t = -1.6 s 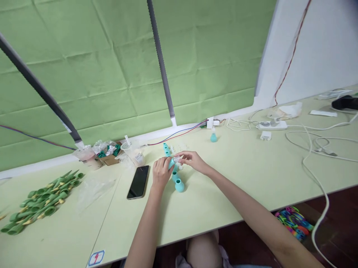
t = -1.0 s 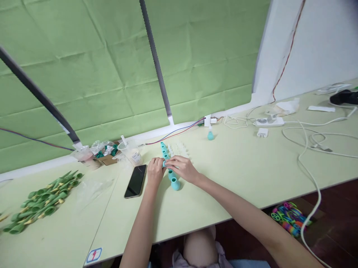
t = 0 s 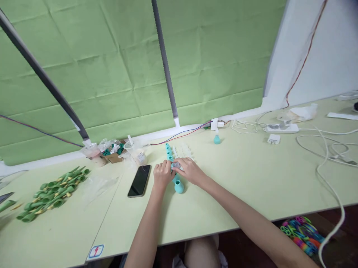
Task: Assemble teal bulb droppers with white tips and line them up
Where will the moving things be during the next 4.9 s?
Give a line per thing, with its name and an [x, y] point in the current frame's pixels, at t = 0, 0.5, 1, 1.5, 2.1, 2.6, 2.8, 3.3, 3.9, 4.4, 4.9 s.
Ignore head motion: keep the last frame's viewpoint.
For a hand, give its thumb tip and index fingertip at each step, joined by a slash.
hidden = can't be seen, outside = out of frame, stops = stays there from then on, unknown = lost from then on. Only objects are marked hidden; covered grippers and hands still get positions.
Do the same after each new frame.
teal bulb: [172, 166] [143, 165] [154, 162] [155, 160] [169, 169] [174, 170] [174, 170] [174, 170] [170, 160] [161, 153] [161, 151]
translucent dropper nozzle: [177, 165] [188, 151] [191, 161] [193, 169] hidden hidden hidden hidden hidden hidden hidden
left hand: [172, 168]/[170, 168] [144, 162]/[143, 165] [158, 161]/[155, 160] [158, 159]/[155, 156] [176, 170]/[167, 162] [180, 171]/[175, 162] [180, 172]/[175, 163] [179, 170]/[173, 163] [155, 162]/[154, 160] [148, 162]/[150, 163] [150, 161]/[152, 161]
right hand: [174, 170]/[173, 163] [187, 156]/[186, 150] [188, 167]/[188, 162] [194, 174]/[192, 169] [174, 178]/[170, 170] [176, 171]/[176, 166] [176, 172]/[175, 167] [177, 172]/[174, 168] [171, 159]/[172, 154] [158, 151]/[159, 145] [158, 149]/[160, 146]

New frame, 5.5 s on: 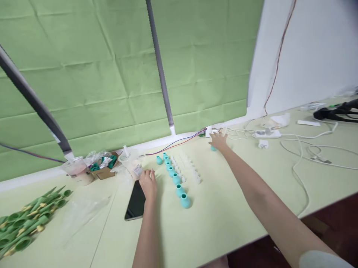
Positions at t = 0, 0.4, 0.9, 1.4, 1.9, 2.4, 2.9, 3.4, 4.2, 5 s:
teal bulb: [213, 147] [191, 149] [180, 175] stops
left hand: [152, 171]/[154, 173] [164, 169]/[161, 164] [182, 176]/[181, 168] [183, 179]/[182, 170] [183, 180]/[184, 170] [182, 179]/[183, 169] [183, 179]/[184, 170] [184, 181]/[185, 172] [181, 178]/[182, 169] [183, 181]/[184, 171]
right hand: [210, 140]/[210, 135] [199, 146]/[198, 139] [188, 169]/[186, 168] [187, 171]/[188, 169] [191, 171]/[190, 170] [188, 167]/[188, 168] [192, 170]/[190, 172] [191, 171]/[191, 172] [191, 172]/[184, 168] [190, 172]/[189, 172]

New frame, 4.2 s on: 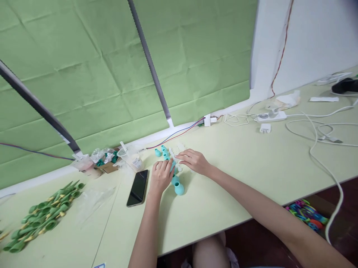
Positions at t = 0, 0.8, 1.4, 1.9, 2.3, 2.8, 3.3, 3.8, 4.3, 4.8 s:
teal bulb: [173, 165] [175, 167] [176, 168] [177, 169] [176, 167] [151, 164] [138, 166] [143, 165] stops
translucent dropper nozzle: hidden hidden hidden hidden hidden [156, 154] [143, 155] [149, 154] stops
left hand: [173, 168]/[173, 159] [175, 171]/[176, 162] [177, 171]/[177, 164] [178, 173]/[177, 166] [177, 172]/[177, 165] [155, 163]/[150, 156] [144, 162]/[141, 159] [149, 162]/[148, 158] stops
right hand: [181, 162]/[175, 158] [181, 162]/[180, 163] [181, 162]/[180, 163] [180, 163]/[181, 164] [181, 159]/[181, 162] [187, 149]/[187, 151] [178, 148]/[179, 151] [180, 159]/[178, 160] [182, 157]/[180, 157] [181, 164]/[180, 163]

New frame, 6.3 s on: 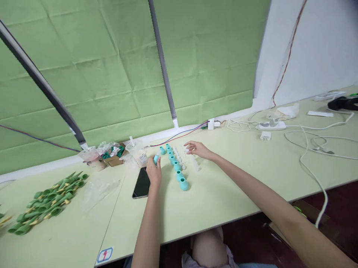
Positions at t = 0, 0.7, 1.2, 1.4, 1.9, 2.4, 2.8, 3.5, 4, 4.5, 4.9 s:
teal bulb: [156, 159] [163, 162] [164, 163] [164, 163] [164, 163] [164, 163] [164, 163] [164, 163] [164, 163] hidden hidden
small white dropper tip: [187, 150] [188, 156] [188, 158] [185, 157] [185, 161] [186, 160] [187, 159] [185, 160] [184, 160] [172, 157] [169, 157]
left hand: [160, 158]/[157, 156] [163, 159]/[158, 158] [163, 158]/[155, 152] [182, 162]/[181, 155] [184, 164]/[183, 159] [183, 163]/[182, 159] [183, 163]/[183, 158] [182, 163]/[183, 158] [181, 165]/[184, 159] [170, 159]/[171, 156] [166, 158]/[169, 155]
right hand: [187, 153]/[184, 147] [188, 158]/[186, 156] [188, 158]/[188, 156] [187, 157]/[188, 155] [185, 160]/[185, 159] [186, 160]/[184, 159] [186, 159]/[186, 160] [186, 160]/[185, 160] [185, 161]/[186, 160] [186, 154]/[186, 156] [186, 155]/[183, 154]

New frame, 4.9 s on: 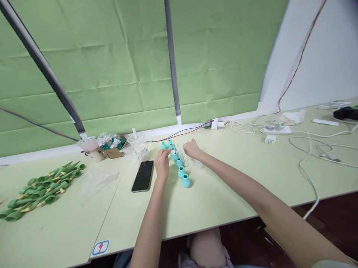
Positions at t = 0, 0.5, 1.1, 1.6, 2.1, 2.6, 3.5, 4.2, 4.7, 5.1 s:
teal bulb: hidden hidden hidden hidden [167, 158] [163, 159] [180, 157] [150, 156] [159, 155] [169, 154]
translucent dropper nozzle: hidden hidden hidden hidden hidden [158, 154] [184, 154] [207, 158] [203, 170] [203, 171]
small white dropper tip: [172, 151] [175, 154] [177, 154] [185, 159] [187, 169] stops
left hand: [169, 153]/[172, 150] [173, 154]/[175, 153] [177, 155]/[178, 154] [175, 154]/[173, 147] [168, 154]/[168, 151] [158, 154]/[157, 152] [183, 158]/[180, 154] [152, 153]/[151, 156] [162, 156]/[160, 153] [173, 157]/[165, 151]
right hand: [188, 152]/[185, 151] [188, 153]/[187, 153] [180, 158]/[177, 154] [187, 162]/[186, 160] [190, 169]/[188, 168] [174, 149]/[171, 147] [184, 158]/[183, 154] [211, 160]/[207, 158] [207, 170]/[200, 169] [177, 153]/[173, 145]

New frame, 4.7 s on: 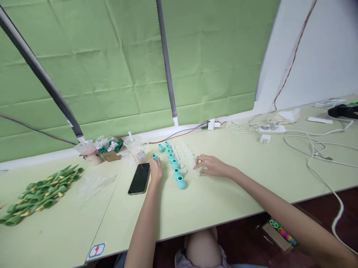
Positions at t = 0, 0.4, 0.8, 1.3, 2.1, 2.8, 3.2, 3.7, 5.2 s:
teal bulb: [155, 158] [164, 157] [157, 156] [160, 149] stops
left hand: [158, 159]/[156, 155] [168, 159]/[161, 153] [163, 157]/[154, 152] [157, 161]/[153, 157] [159, 162]/[159, 163] [167, 159]/[165, 154] [168, 159]/[166, 154] [170, 158]/[167, 152] [165, 158]/[163, 155]
right hand: [201, 172]/[195, 170] [172, 156]/[168, 148] [159, 155]/[158, 152] [160, 153]/[157, 147] [201, 157]/[200, 158] [200, 174]/[198, 172] [199, 174]/[198, 171] [200, 161]/[197, 159] [186, 171]/[185, 169]

